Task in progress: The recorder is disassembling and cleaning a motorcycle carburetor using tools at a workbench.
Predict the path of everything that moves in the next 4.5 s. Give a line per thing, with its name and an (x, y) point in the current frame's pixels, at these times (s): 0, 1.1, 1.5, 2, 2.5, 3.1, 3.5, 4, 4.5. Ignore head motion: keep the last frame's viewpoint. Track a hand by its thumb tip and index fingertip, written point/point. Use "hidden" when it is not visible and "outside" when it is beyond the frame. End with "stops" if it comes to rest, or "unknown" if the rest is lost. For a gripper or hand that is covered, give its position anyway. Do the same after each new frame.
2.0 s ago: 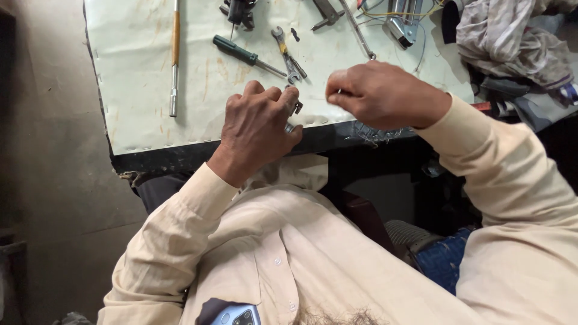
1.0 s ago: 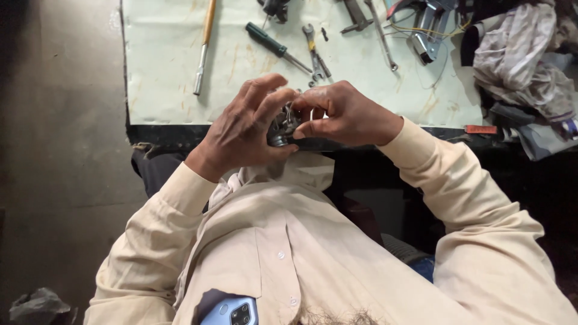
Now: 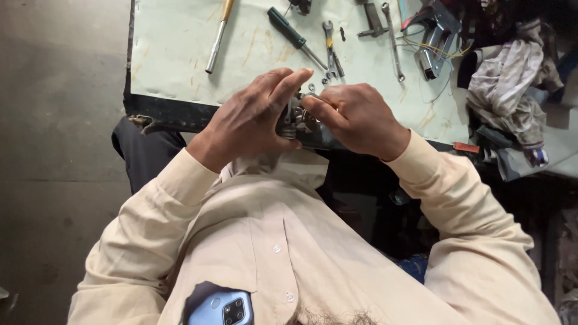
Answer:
metal carburetor body: (293, 119) (292, 95) (293, 94) (293, 99) (293, 98) (291, 96) (288, 96) (277, 91) (270, 90)
small red-handled screwdriver: (318, 97) (353, 78) stops
left hand: (297, 145)/(308, 68) (303, 95)/(280, 72) (295, 65)/(286, 66) (298, 70)/(287, 69) (297, 69)/(288, 69) (296, 67)/(286, 66) (287, 63)/(286, 68) (267, 42)/(277, 61) (263, 39)/(278, 59)
right hand: (307, 110)/(320, 121) (346, 98)/(359, 74) (317, 96)/(318, 79) (326, 84)/(319, 103) (328, 78)/(318, 104) (327, 87)/(315, 87) (314, 110)/(317, 85) (304, 92)/(309, 66) (305, 74)/(304, 59)

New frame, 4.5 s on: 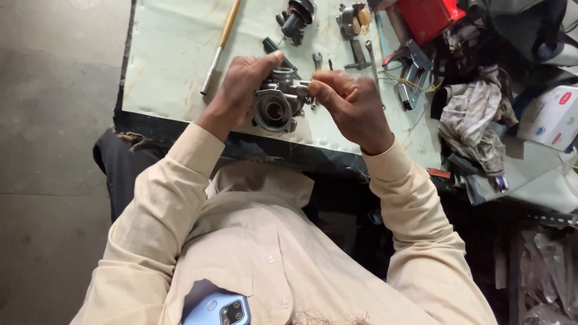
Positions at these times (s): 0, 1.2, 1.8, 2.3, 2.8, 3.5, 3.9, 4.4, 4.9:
metal carburetor body: (278, 99) (271, 92) (274, 93) (276, 97) (283, 99) (289, 103) (287, 119) (279, 135) (280, 134)
left hand: (276, 54)/(286, 73) (252, 40)/(292, 73) (263, 50)/(285, 73) (265, 57)/(288, 78) (274, 60)/(286, 76) (283, 69)/(290, 79) (283, 98)/(289, 59) (280, 119)/(274, 75) (264, 114)/(272, 87)
right hand: (313, 87)/(311, 75) (303, 115)/(302, 82) (306, 111)/(306, 79) (305, 114)/(308, 86) (312, 112)/(312, 86) (315, 111)/(314, 86) (295, 138)/(318, 109) (279, 161)/(305, 137) (283, 165)/(309, 139)

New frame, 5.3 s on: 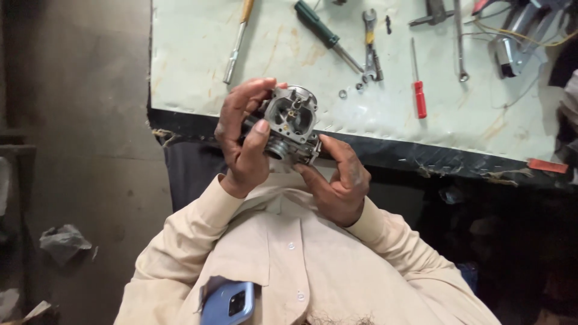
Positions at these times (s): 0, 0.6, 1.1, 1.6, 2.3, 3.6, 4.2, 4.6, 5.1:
metal carburetor body: (289, 125) (294, 131) (292, 134) (292, 132) (292, 131) (296, 121) (291, 109) (294, 106) (283, 110)
left hand: (261, 123)/(262, 87) (277, 111)/(283, 98) (287, 111)/(291, 101) (290, 105)/(290, 100) (293, 102)/(289, 105) (276, 88)/(286, 88) (283, 106)/(275, 64) (289, 111)/(284, 73) (281, 118)/(273, 95)
right hand: (298, 169)/(324, 139) (303, 170)/(322, 144) (298, 173)/(317, 139) (300, 167)/(319, 135) (301, 164)/(315, 130) (288, 151)/(306, 126) (285, 144)/(297, 104) (290, 137)/(305, 107) (377, 105)/(379, 91)

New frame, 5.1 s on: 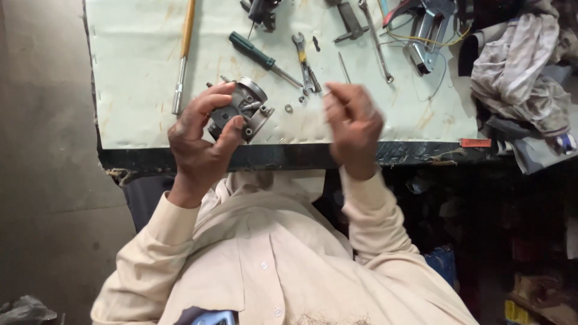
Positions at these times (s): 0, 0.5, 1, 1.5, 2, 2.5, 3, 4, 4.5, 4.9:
metal carburetor body: (240, 112) (248, 111) (250, 110) (245, 113) (249, 113) (247, 113) (247, 111) (242, 113) (237, 107) (231, 103)
small metal nut: (302, 99) (300, 101) (298, 103) (272, 101) (273, 100) (266, 104) hidden hidden hidden hidden
left hand: (239, 119)/(228, 98) (256, 122)/(245, 96) (261, 121)/(249, 94) (269, 124)/(252, 95) (271, 122)/(252, 91) (271, 124)/(252, 90) (269, 123)/(253, 92) (265, 119)/(253, 91) (259, 109)/(246, 79) (253, 104)/(241, 75)
right hand: (329, 101)/(328, 87) (301, 103)/(300, 98) (293, 110)/(294, 102) (257, 117)/(254, 107) (258, 122)/(248, 102) (249, 125)/(244, 105) (254, 118)/(254, 106) (249, 115)/(252, 104) (249, 105)/(243, 96) (244, 108)/(244, 93)

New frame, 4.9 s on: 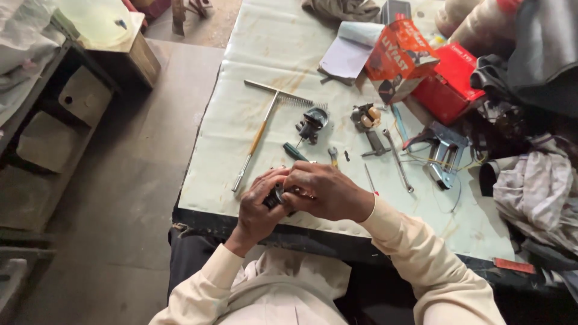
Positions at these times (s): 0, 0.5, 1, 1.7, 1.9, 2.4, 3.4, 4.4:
metal carburetor body: (276, 196) (278, 197) (278, 197) (274, 199) (286, 193) (287, 191) stops
small open-end wrench with yellow tape: (334, 161) (334, 161) (334, 161) (334, 161) (334, 161) (332, 162) (328, 152) (291, 168)
right hand: (286, 199)/(288, 189) (284, 200)/(288, 189) (285, 201)/(276, 187) (280, 197)/(286, 186) (316, 160)/(315, 150) (335, 170)/(338, 164) (332, 155)/(325, 153) (294, 175)/(293, 169)

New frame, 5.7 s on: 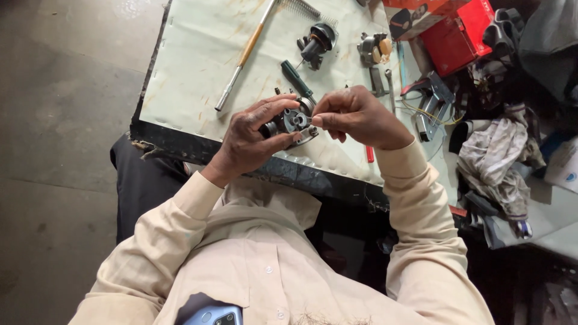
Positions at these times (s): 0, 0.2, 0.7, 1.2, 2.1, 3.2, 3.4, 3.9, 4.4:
small open-end wrench with yellow tape: (312, 119) (314, 119) (326, 107) (308, 91) (321, 140) (309, 95) (319, 107) (299, 152) (296, 92)
right hand: (315, 119)/(314, 126) (317, 118)/(316, 122) (331, 116)/(326, 111) (316, 73)/(318, 49) (342, 154)/(339, 145) (300, 51)/(311, 61) (330, 82)/(335, 91) (282, 179)/(292, 158) (263, 66)/(268, 54)

